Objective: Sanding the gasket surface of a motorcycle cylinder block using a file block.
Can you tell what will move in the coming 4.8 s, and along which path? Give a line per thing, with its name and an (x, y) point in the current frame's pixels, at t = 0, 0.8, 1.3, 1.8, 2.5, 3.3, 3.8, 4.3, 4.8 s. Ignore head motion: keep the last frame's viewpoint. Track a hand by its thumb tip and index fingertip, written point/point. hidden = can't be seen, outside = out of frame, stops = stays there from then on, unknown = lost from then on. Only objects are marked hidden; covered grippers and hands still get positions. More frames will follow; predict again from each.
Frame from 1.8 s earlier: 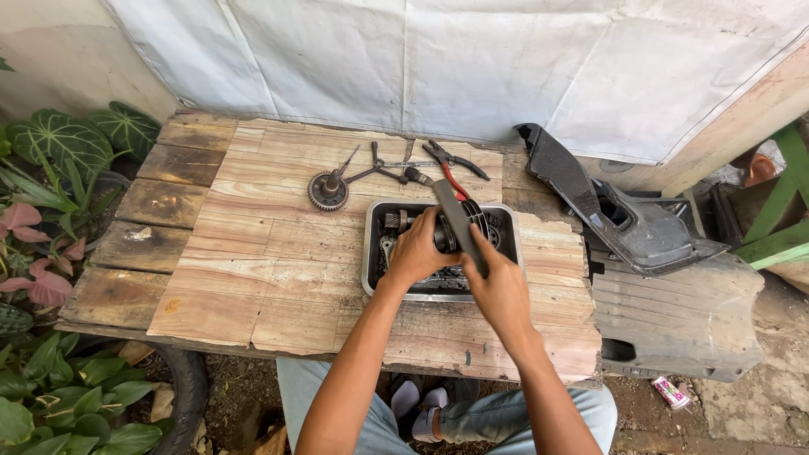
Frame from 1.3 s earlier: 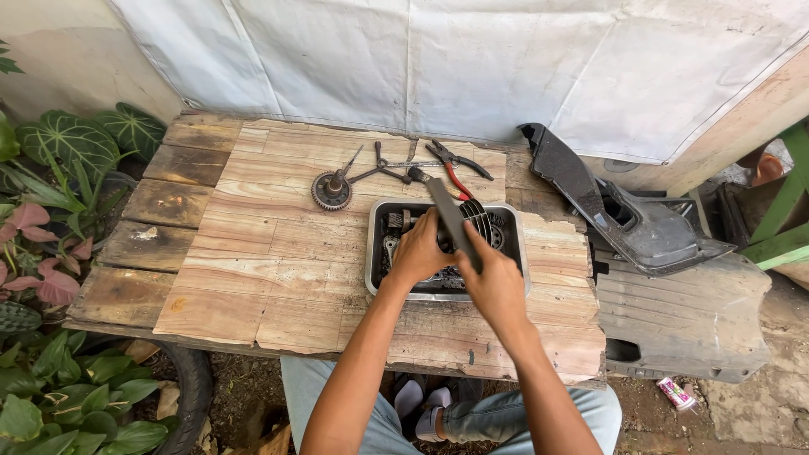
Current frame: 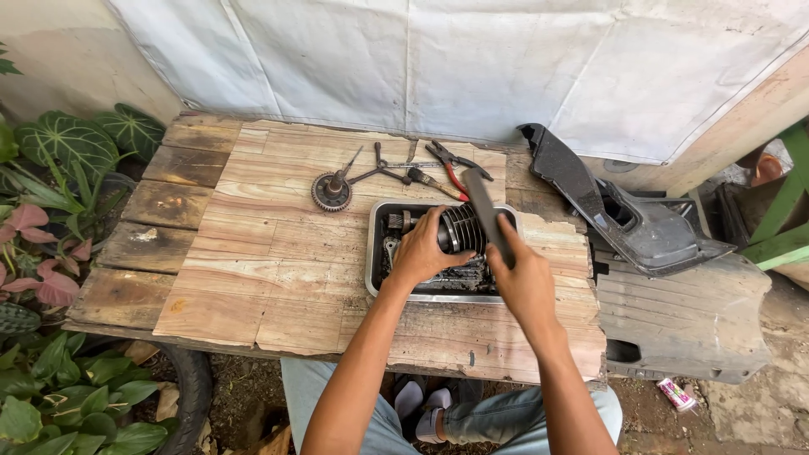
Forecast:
flat grey file block: (488, 216) (475, 232) (476, 228) (488, 220) (490, 224) (495, 224) (491, 231) (496, 237) (488, 244)
right hand: (484, 248)/(492, 217) (477, 264)/(483, 231) (474, 259)/(480, 225) (486, 252)/(496, 218) (487, 257)/(498, 227) (485, 255)/(501, 222) (482, 262)/(499, 227) (484, 266)/(500, 231) (482, 278)/(495, 243)

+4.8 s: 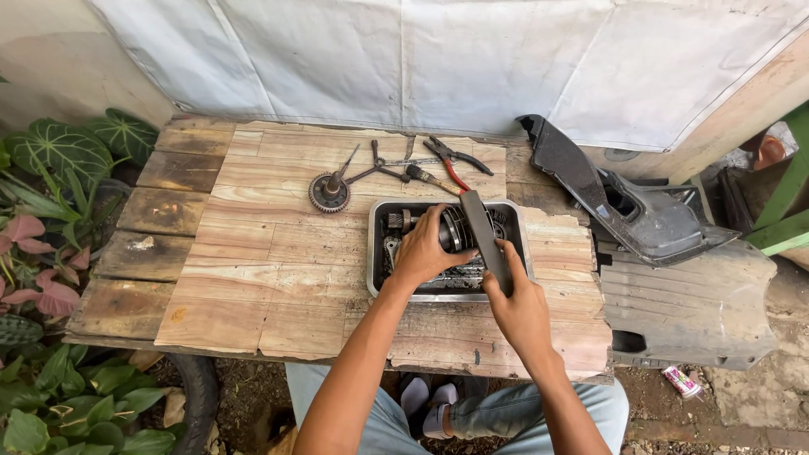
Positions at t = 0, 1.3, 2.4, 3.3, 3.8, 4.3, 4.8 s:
flat grey file block: (487, 241) (492, 222) (492, 203) (482, 202) (485, 204) (464, 214) (463, 219)
right hand: (482, 277)/(493, 240) (486, 252)/(497, 216) (487, 234)/(501, 200) (478, 233)/(489, 197) (484, 233)/(497, 200) (469, 245)/(477, 211) (465, 250)/(475, 215)

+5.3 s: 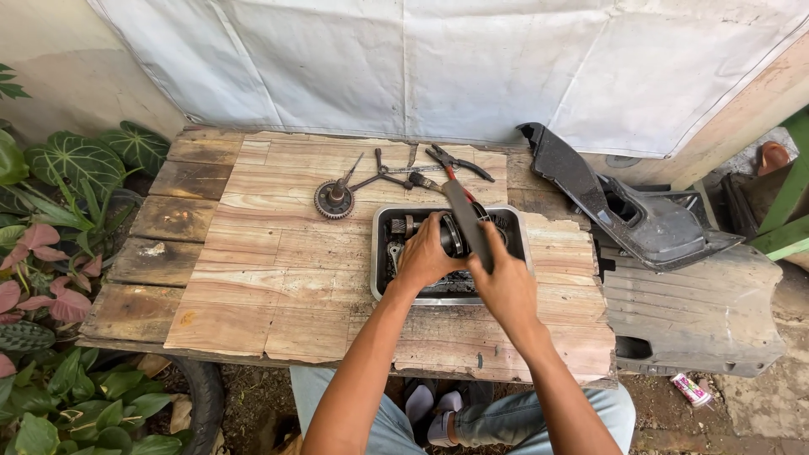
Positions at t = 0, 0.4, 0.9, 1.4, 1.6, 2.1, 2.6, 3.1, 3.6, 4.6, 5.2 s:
flat grey file block: (468, 225) (488, 220) (482, 226) (477, 227) (462, 231) (466, 220) (466, 219) (478, 215) (469, 228) (476, 229) (465, 234)
right hand: (474, 256)/(482, 219) (489, 251)/(498, 217) (480, 257)/(490, 223) (478, 255)/(488, 222) (466, 264)/(475, 227) (469, 252)/(477, 215) (464, 249)/(472, 214) (475, 248)/(486, 213) (466, 259)/(476, 225) (472, 263)/(487, 227) (464, 264)/(474, 230)

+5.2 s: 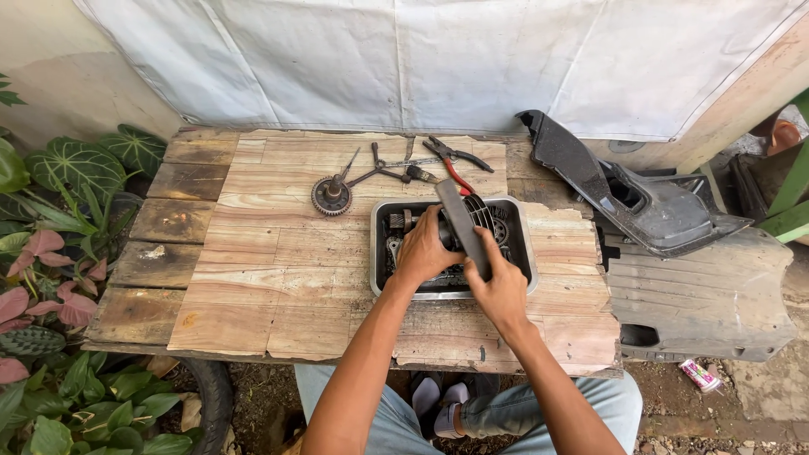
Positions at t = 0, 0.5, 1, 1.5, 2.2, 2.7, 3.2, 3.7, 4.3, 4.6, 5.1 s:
flat grey file block: (464, 227) (460, 227) (452, 226) (482, 207) (485, 213) (482, 214) (491, 211) (498, 206) (508, 201) (495, 216) (490, 220)
right hand: (464, 258)/(473, 223) (462, 257)/(471, 222) (459, 256)/(464, 220) (479, 239)/(484, 201) (490, 244)/(493, 210) (485, 245)/(486, 212) (493, 241)/(495, 210) (499, 236)/(502, 207) (510, 234)/(514, 204) (495, 247)/(498, 216) (491, 251)/(493, 220)

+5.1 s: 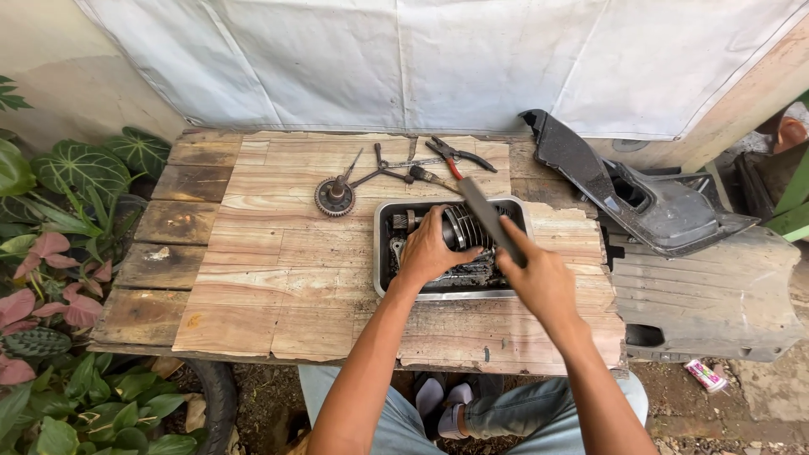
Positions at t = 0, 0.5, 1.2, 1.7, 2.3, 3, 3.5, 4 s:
flat grey file block: (492, 221) (503, 222) (467, 224) (462, 225) (507, 215) (480, 219) (480, 224) (492, 216)
right hand: (493, 252)/(495, 221) (507, 253)/(512, 222) (473, 256)/(475, 223) (466, 256)/(468, 225) (506, 246)/(514, 215) (481, 251)/(483, 217) (485, 255)/(486, 222) (495, 249)/(500, 216)

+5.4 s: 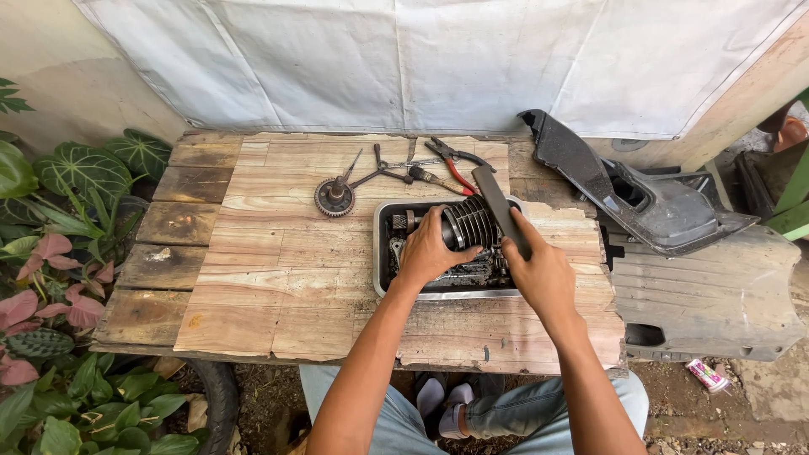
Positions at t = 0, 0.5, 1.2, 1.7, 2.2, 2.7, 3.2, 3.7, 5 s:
flat grey file block: (502, 211) (505, 209) (485, 215) (499, 203) (506, 235) (498, 224) (488, 212) (478, 199) (494, 217)
right hand: (501, 242)/(510, 212) (506, 242)/(516, 210) (491, 246)/(494, 214) (501, 233)/(507, 203) (512, 271)/(516, 240) (503, 256)/(506, 225) (494, 244)/(498, 213) (486, 225)/(489, 199) (505, 237)/(503, 219)

